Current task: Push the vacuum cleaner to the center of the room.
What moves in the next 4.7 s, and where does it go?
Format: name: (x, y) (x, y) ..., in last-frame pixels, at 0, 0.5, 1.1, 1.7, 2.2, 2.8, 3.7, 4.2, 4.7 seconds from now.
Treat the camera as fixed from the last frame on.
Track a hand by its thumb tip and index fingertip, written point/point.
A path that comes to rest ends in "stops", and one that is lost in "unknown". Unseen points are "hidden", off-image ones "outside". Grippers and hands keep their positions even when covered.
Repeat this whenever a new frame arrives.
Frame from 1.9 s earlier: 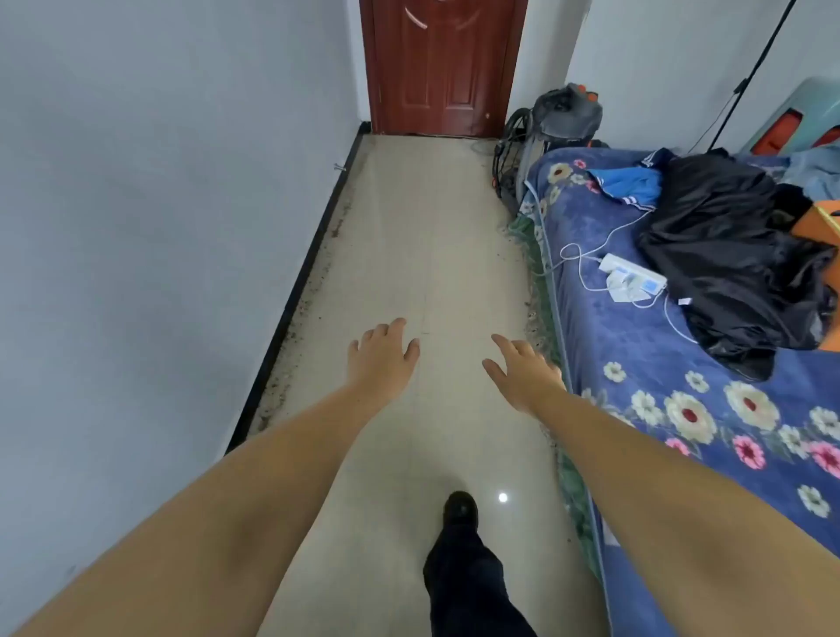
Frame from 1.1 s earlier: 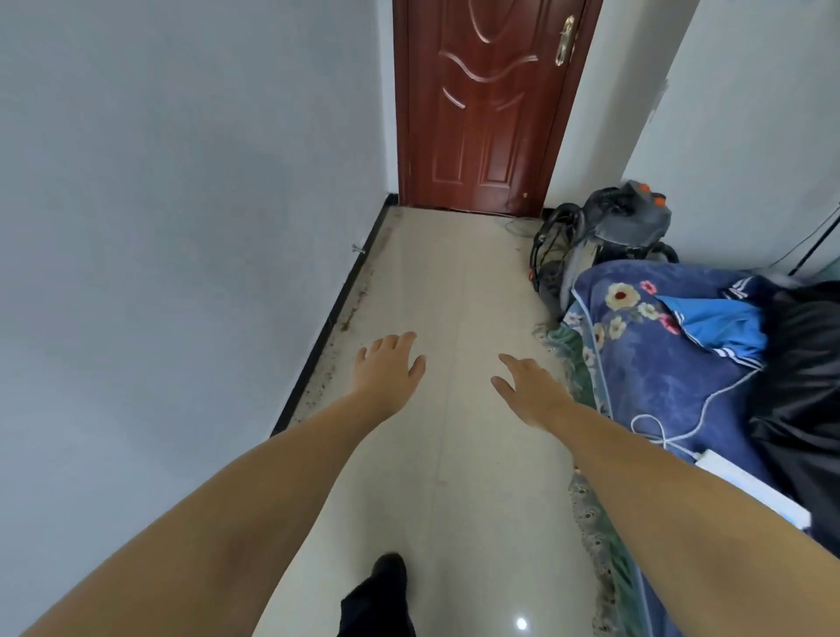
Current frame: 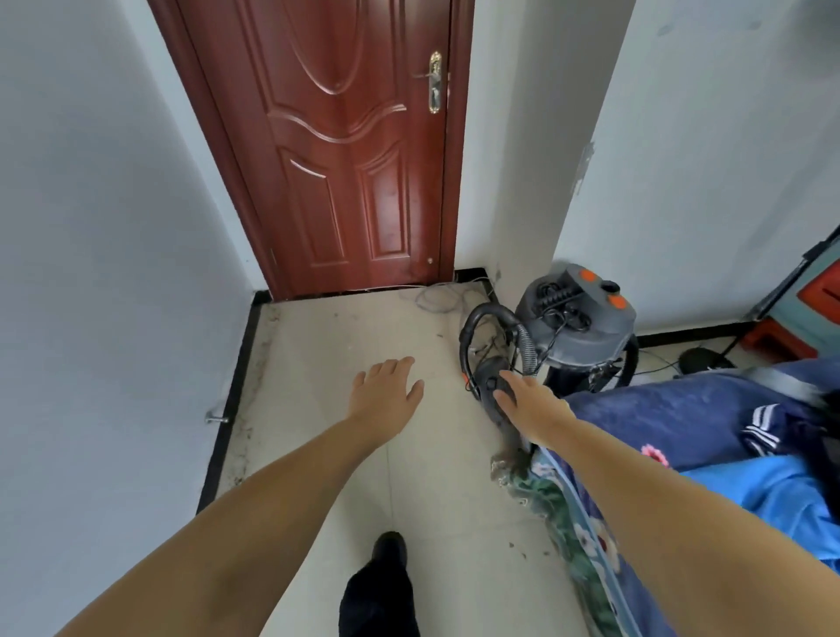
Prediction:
gray canister vacuum cleaner: (574, 328) (574, 328) (574, 328) (570, 330) (554, 330) (504, 340) (453, 415) (443, 489) (439, 620)
left hand: (418, 378)/(410, 356) (495, 275)/(496, 268) (544, 265)/(546, 262) (544, 300)/(551, 293) (523, 302)/(530, 295) (470, 321)/(474, 311) (414, 418)/(411, 400) (398, 507)/(392, 481) outside/(377, 635)
right hand: (496, 388)/(501, 370) (550, 305)/(559, 304) (574, 289)/(575, 304) (576, 303)/(568, 309) (557, 306)/(547, 313) (506, 320)/(498, 329) (456, 400)/(453, 413) (447, 483)/(443, 501) outside

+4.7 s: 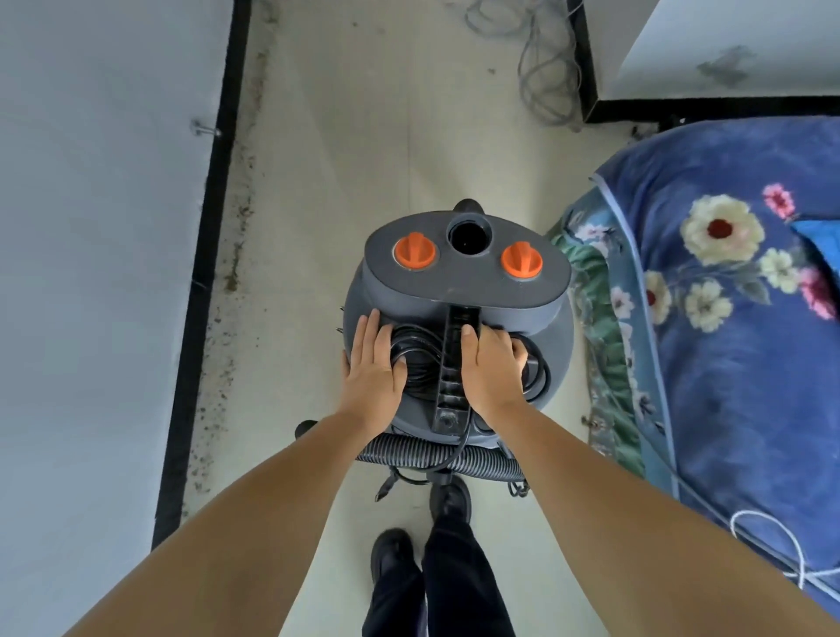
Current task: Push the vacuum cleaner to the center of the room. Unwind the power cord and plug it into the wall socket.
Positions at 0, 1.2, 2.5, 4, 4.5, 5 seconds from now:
gray canister vacuum cleaner: (459, 326) outside outside outside stops
black power cord with plug: (423, 357) (423, 357) outside outside outside outside
left hand: (396, 356)/(389, 320) outside outside unknown
right hand: (470, 328)/(464, 349) outside outside unknown

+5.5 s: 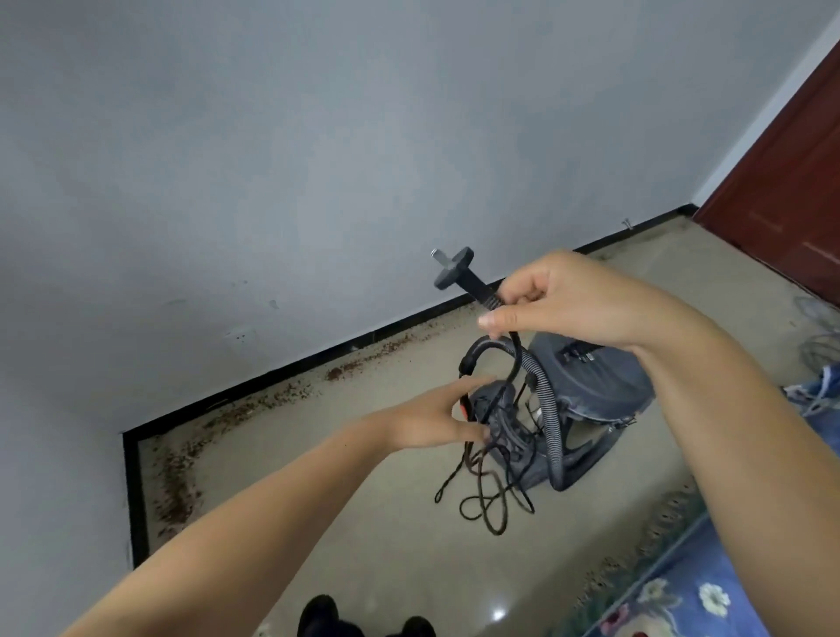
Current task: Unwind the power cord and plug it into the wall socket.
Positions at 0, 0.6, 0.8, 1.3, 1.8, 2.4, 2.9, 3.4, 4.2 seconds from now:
black power cord with plug: (505, 368) (384, 373) (342, 373) (323, 372) (312, 396) (279, 380) (278, 376) (275, 377) (336, 421)
left hand: (491, 427)/(497, 376) (343, 407)/(346, 429) (291, 398)/(300, 411) (274, 380)/(279, 387) (294, 426)/(297, 435) (233, 354)/(215, 328) (232, 353)/(215, 327) (224, 358)/(213, 328) (291, 279)/(295, 279)
right hand: (469, 318)/(497, 342) (321, 265)/(308, 296) (260, 282)/(253, 295) (258, 295)/(251, 301) (266, 360)/(262, 366) (246, 344)/(241, 349) (243, 338)/(239, 345) (241, 336)/(238, 347) (325, 282)/(332, 280)

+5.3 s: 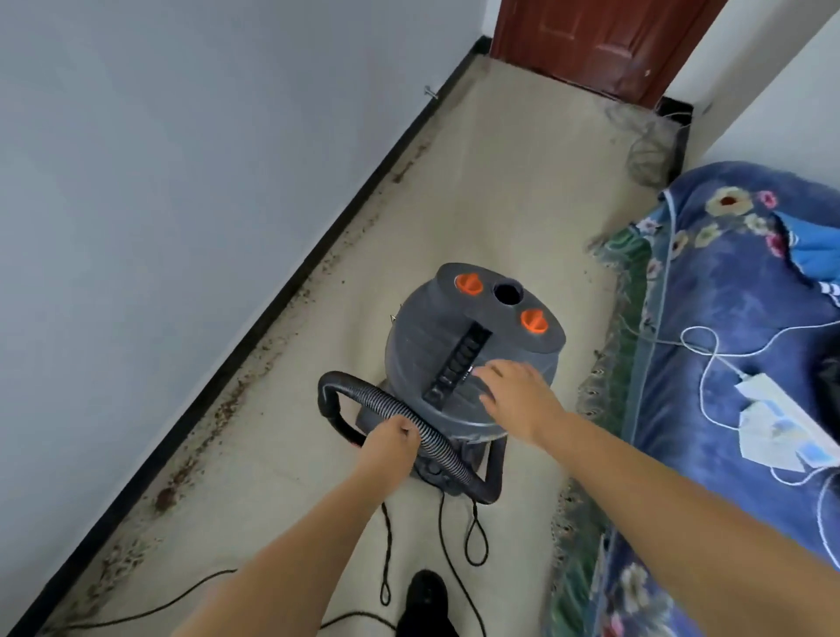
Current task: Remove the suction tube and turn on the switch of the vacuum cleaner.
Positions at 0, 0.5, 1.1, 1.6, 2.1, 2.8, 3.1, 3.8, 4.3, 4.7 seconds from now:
gray canister vacuum cleaner: (470, 355) (470, 348) (440, 339) (428, 339) stops
ribbed suction hose with orange tip: (400, 418) (393, 405) (335, 362) (304, 377) (269, 402) (382, 388) (448, 392) (446, 434) (337, 533) outside
left hand: (407, 426)/(411, 438) (394, 386)/(381, 390) (345, 339)/(341, 338) (326, 414)/(316, 393) (181, 338)/(250, 349) (341, 309)/(347, 333) (418, 323)/(417, 343) (406, 372)/(421, 390) (242, 463)/(276, 476) outside
right hand: (480, 392)/(471, 366) (442, 376)/(422, 351) (378, 326)/(375, 299) (337, 293)/(334, 320) (258, 482)/(274, 465) (505, 420)/(496, 425) (485, 332)/(488, 329) (481, 348)/(472, 338) (384, 455)/(376, 473) outside

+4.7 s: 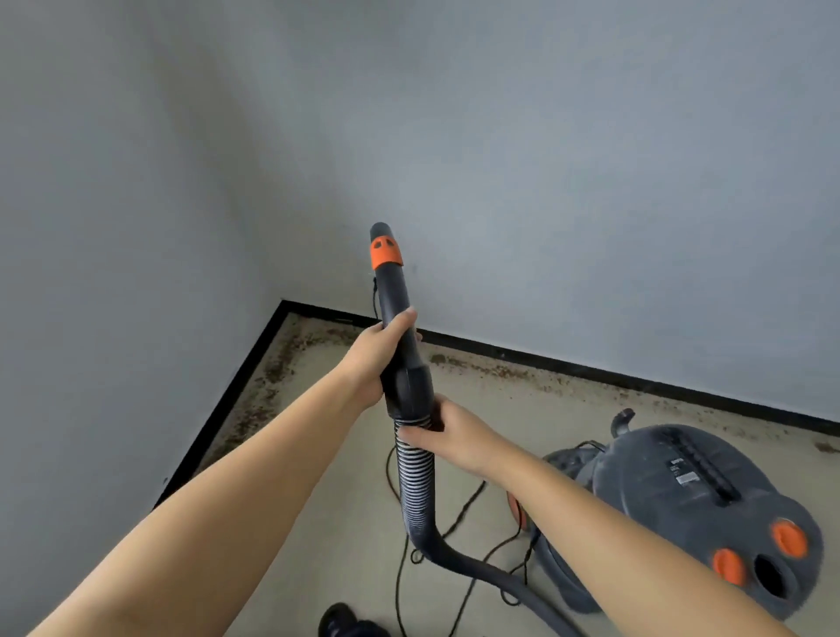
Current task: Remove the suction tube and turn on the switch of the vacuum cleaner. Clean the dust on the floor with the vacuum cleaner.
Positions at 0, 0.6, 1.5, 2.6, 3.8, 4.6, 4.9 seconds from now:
ribbed suction hose with orange tip: (408, 391) (193, 372) (282, 489) (281, 542) (264, 542) (263, 553) (251, 575)
left hand: (416, 309)/(418, 333) (259, 444)/(240, 444) (315, 495)/(311, 502) (304, 535)/(305, 540) (285, 536)/(287, 542) (284, 544)/(288, 546) (270, 557)/(279, 558)
right hand: (395, 429)/(398, 409) (175, 369)/(183, 388) (250, 489)/(253, 487) (253, 554)/(253, 548) (235, 554)/(238, 548) (233, 566)/(235, 558) (220, 602)/(220, 595)

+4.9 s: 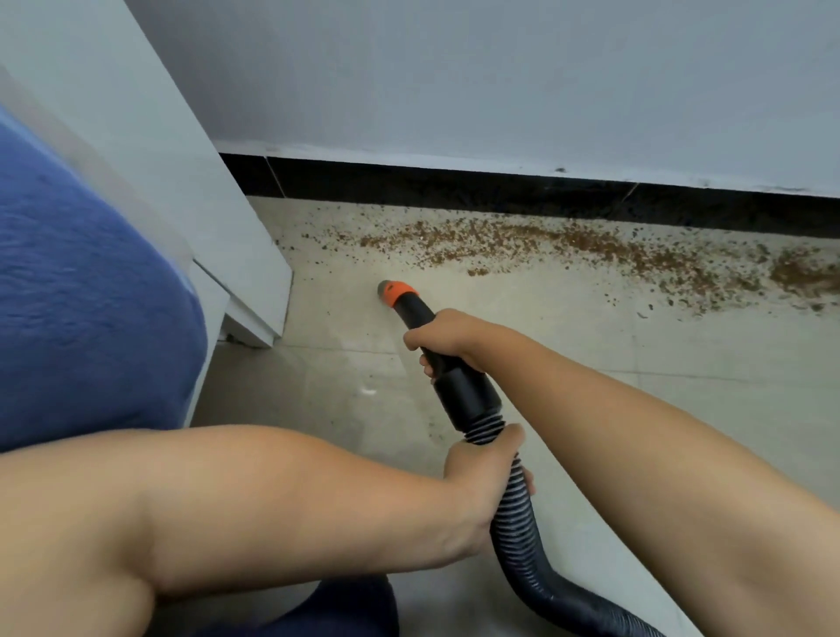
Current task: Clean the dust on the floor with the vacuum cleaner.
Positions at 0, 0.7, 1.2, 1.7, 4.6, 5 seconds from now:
ribbed suction hose with orange tip: (467, 394) (441, 395) (524, 375) (434, 372) (385, 286) (389, 300)
left hand: (520, 430)/(519, 451) (489, 431)/(484, 447) (559, 425)/(549, 437) (482, 398)/(484, 417) unknown
right hand: (410, 349)/(420, 344) (398, 341)/(406, 336) (496, 319)/(506, 316) (388, 324)/(398, 318) (335, 249)/(343, 244) (338, 265)/(346, 259)

